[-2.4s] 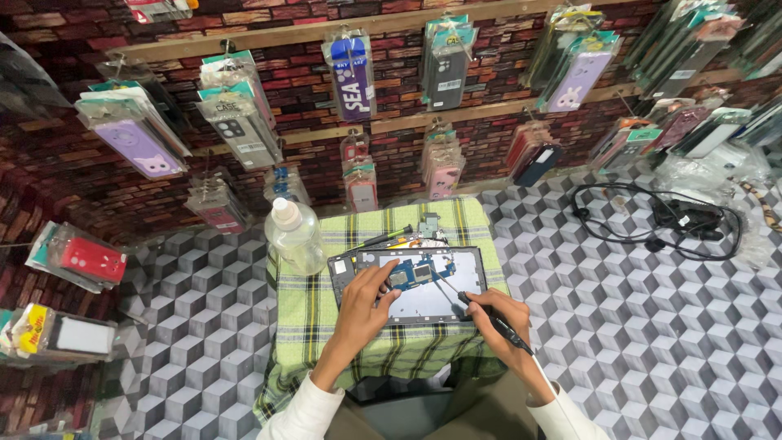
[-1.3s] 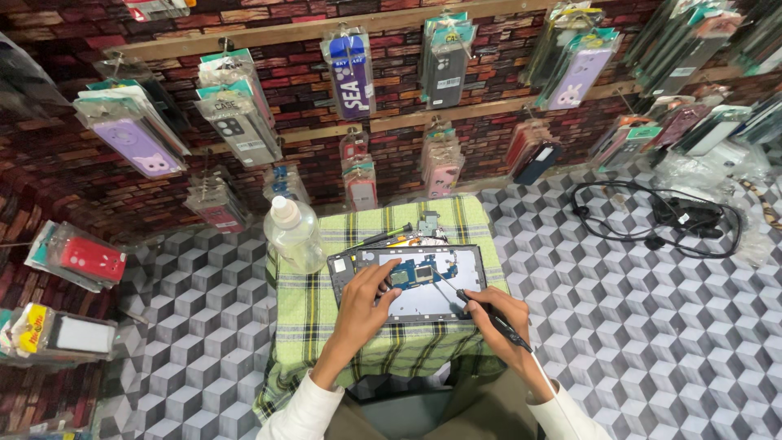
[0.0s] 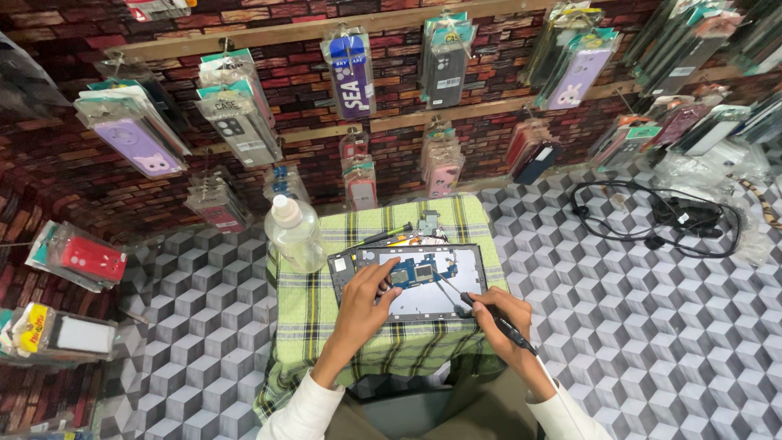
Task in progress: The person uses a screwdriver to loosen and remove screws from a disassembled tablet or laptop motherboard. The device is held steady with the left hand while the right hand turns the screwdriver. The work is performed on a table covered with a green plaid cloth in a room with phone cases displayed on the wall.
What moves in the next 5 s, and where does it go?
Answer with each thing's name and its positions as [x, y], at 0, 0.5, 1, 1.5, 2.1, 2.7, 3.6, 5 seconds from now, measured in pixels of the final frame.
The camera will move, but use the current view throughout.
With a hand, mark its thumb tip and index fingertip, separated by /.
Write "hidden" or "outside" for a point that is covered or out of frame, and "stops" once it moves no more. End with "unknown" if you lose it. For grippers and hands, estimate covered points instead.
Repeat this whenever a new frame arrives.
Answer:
black corded screwdriver-like tool (soldering iron): [492, 318] [496, 320] [496, 322] [490, 321] [477, 325] [472, 327] [469, 322] [477, 319]
right hand: [477, 304]/[472, 297] [480, 305]/[475, 303] [480, 307]/[476, 303] [473, 310]/[468, 303] [461, 317]/[457, 308] [456, 317]/[454, 309] [451, 315]/[448, 299] [464, 311]/[462, 301]

